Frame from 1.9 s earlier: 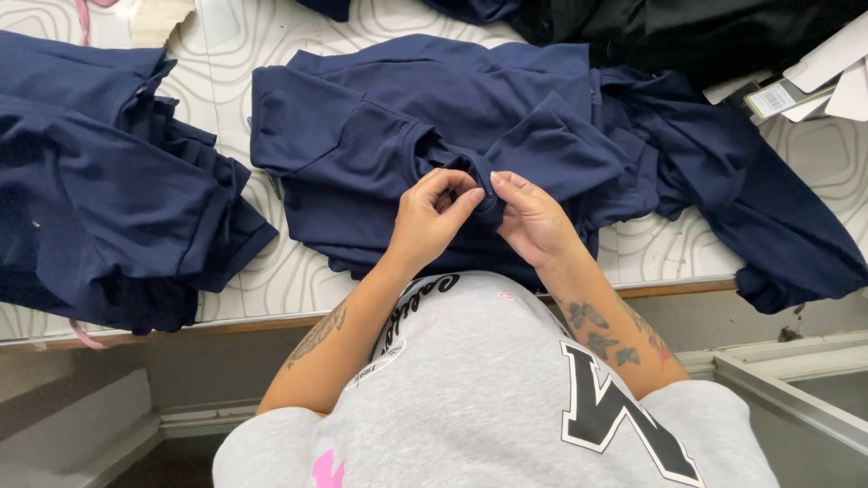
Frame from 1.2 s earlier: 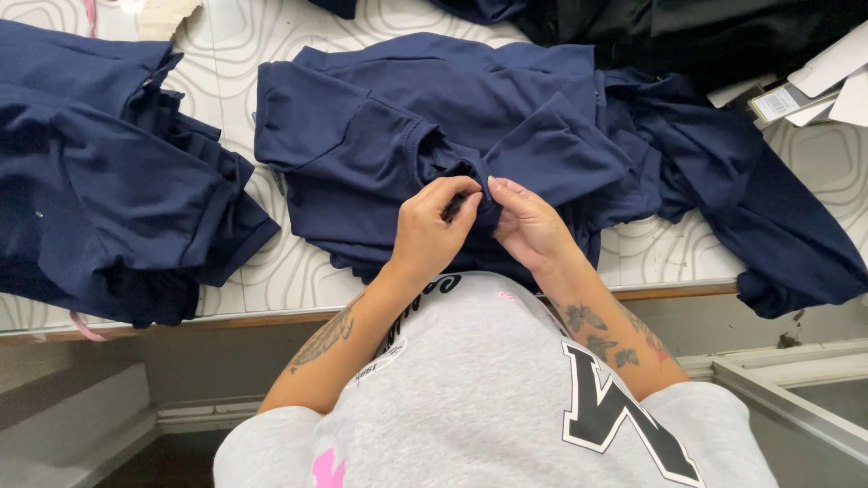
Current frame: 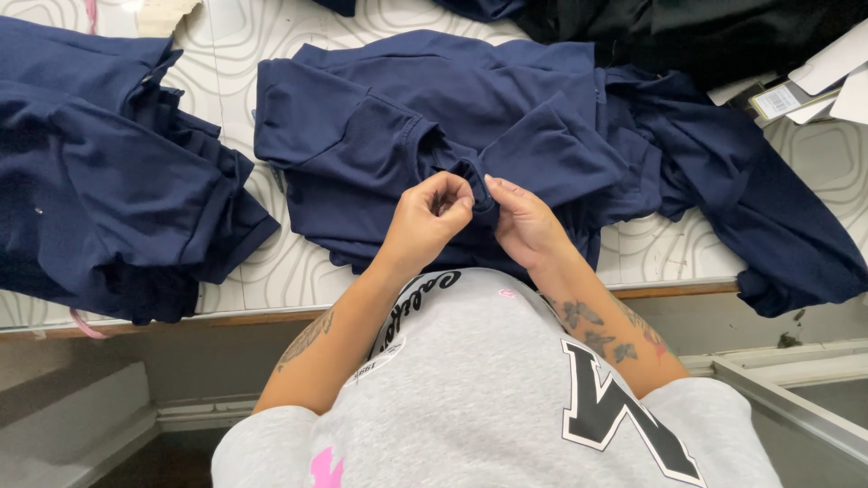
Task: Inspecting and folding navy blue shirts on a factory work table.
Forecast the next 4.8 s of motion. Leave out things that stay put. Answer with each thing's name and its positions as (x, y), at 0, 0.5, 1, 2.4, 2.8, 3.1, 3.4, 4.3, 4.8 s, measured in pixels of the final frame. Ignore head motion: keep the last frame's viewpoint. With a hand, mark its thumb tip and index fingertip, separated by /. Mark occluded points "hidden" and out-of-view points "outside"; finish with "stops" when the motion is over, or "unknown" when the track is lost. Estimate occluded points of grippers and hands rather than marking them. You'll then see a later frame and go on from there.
navy blue T-shirt: (450, 144) (450, 143) (452, 142) (429, 153) (405, 175) (401, 182) (413, 172) (423, 154) (411, 143)
small black thread snips: (445, 205) (467, 194) (470, 194) (413, 239) (394, 268) (381, 251) (377, 242) (369, 161) (287, 125)
left hand: (467, 203)/(471, 201) (468, 200)/(470, 185) (468, 199)/(473, 188) (436, 213)/(444, 210) (419, 261)/(422, 262) (403, 238)/(408, 229) (405, 238)/(410, 232) (394, 170)/(394, 165) (325, 131)/(319, 148)
right hand: (493, 180)/(484, 186) (489, 180)/(478, 186) (489, 186)/(476, 189) (448, 223)/(447, 195) (428, 238)/(447, 190) (435, 241)/(454, 195) (445, 238)/(461, 197) (504, 211)/(512, 197) (484, 169)/(485, 144)

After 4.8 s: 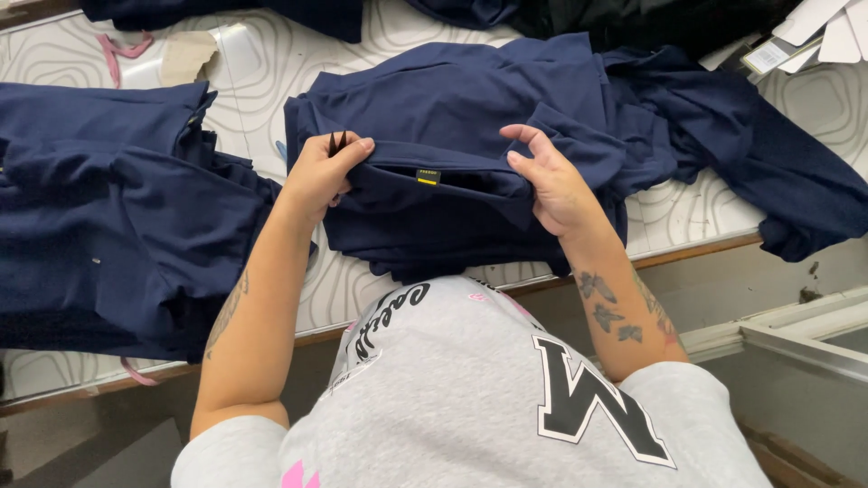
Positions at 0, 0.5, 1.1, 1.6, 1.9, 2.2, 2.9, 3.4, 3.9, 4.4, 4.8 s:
navy blue T-shirt: (458, 138) (461, 127) (473, 146) (555, 34) outside (764, 167) (771, 159) stops
navy blue T-shirt: hidden hidden (505, 210) (505, 210) (505, 210) (505, 210) (477, 165) (487, 168) stops
small black thread snips: (336, 142) hidden hidden hidden hidden hidden hidden (408, 83) (408, 80) (453, 96) (495, 111)
left hand: (371, 143)/(367, 160) (359, 111)/(362, 109) (343, 226)/(325, 214) (299, 28)/(296, 42) (726, 160)/(729, 130) (705, 219)/(705, 214) (411, 78)/(400, 70) (414, 78)/(408, 72) (414, 76)/(408, 72) (503, 91)/(509, 86) (521, 106)/(520, 102)
right hand: (519, 157)/(515, 135) (501, 136)/(502, 123) (569, 210)/(598, 204) (837, 7)/outside unknown

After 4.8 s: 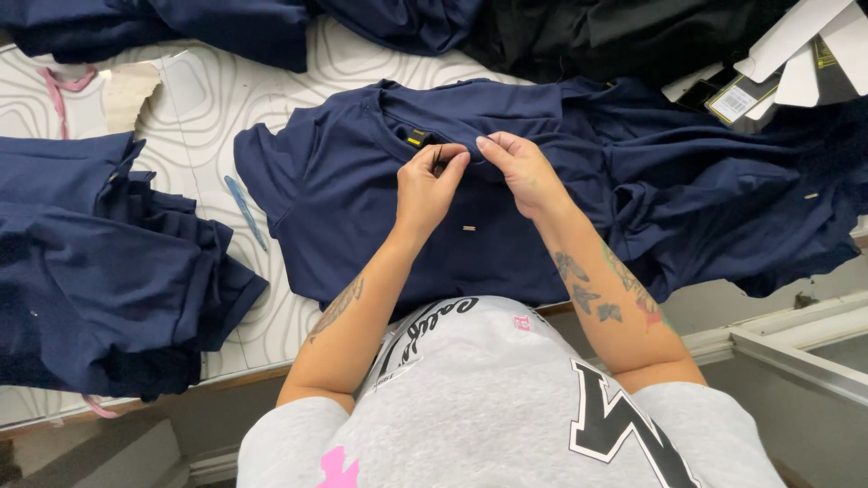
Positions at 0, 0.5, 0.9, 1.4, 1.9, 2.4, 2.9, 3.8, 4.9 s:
small black thread snips: (438, 160) (431, 158) (395, 141) (460, 162) (470, 157) (471, 156) (458, 170) (468, 158) (473, 153)
left hand: (465, 155)/(465, 151) (457, 162)/(460, 159) (441, 144)/(435, 146) (464, 168)/(461, 157) (472, 163)/(470, 150) (472, 162)/(471, 151) (480, 163)/(472, 152) (472, 165)/(468, 153) (473, 161)/(473, 150)

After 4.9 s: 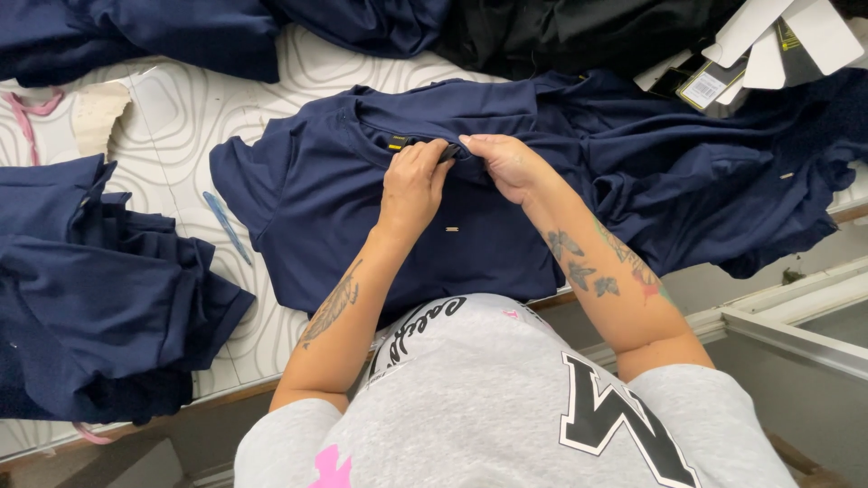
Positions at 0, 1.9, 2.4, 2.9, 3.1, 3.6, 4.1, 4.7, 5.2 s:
navy blue T-shirt: (429, 214) (432, 194) (230, 262) outside (84, 285) stops
navy blue T-shirt: hidden hidden (391, 217) (391, 217) (391, 217) (391, 217) (427, 202) stops
small black thread snips: (448, 152) hidden hidden hidden outside (92, 222) (397, 121) (396, 131) (417, 166)
left hand: (449, 160)/(448, 149) (255, 288)/(259, 292) unknown
right hand: (465, 138)/(456, 143) (569, 262)/(579, 260) unknown

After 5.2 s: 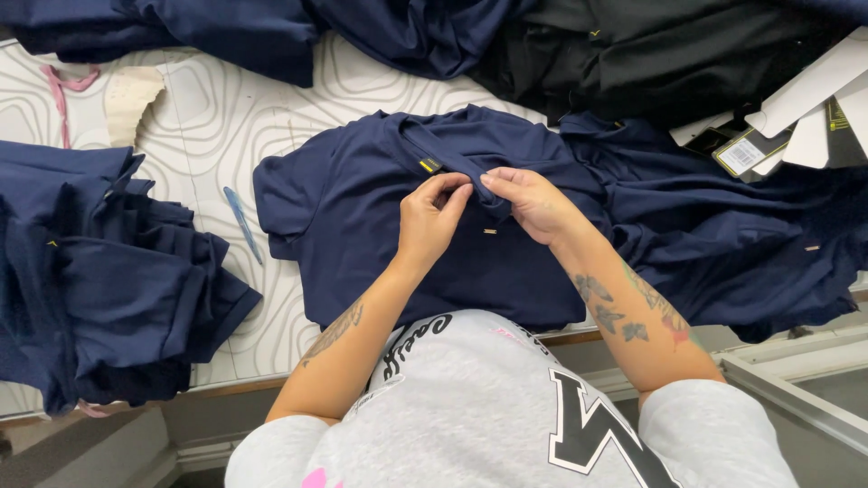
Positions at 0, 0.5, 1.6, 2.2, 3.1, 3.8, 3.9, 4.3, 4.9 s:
small black thread snips: (443, 197) (444, 205) (473, 194) (458, 186) (464, 218) (476, 195) (469, 192) (476, 194) (479, 199)
left hand: (468, 188)/(470, 180) (461, 191)/(463, 188) (475, 201)/(474, 189) (469, 191)/(464, 176) (481, 231)/(477, 202) (473, 201)/(478, 188) (470, 198)/(474, 185) (472, 200)/(478, 188) (472, 208)/(476, 195)

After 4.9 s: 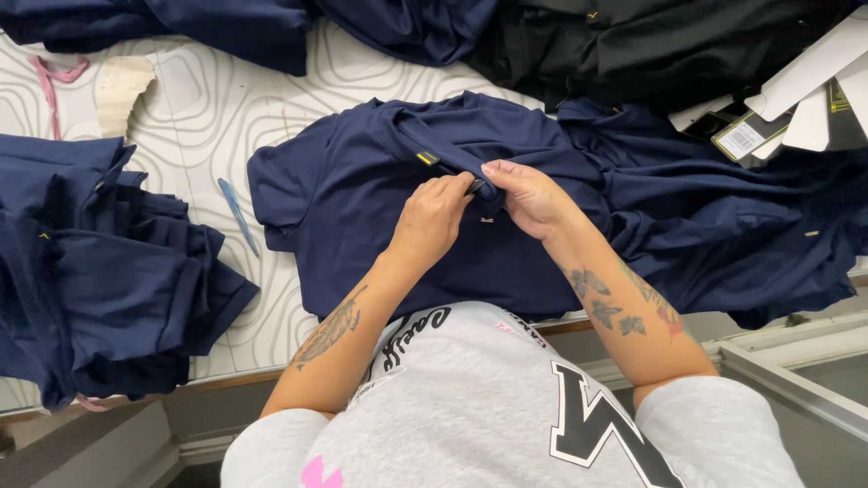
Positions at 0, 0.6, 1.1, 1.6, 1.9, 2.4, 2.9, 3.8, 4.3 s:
small black thread snips: (475, 186) (448, 191) (453, 197) (449, 195) (467, 183) (468, 182) (469, 182) (455, 177) (447, 195)

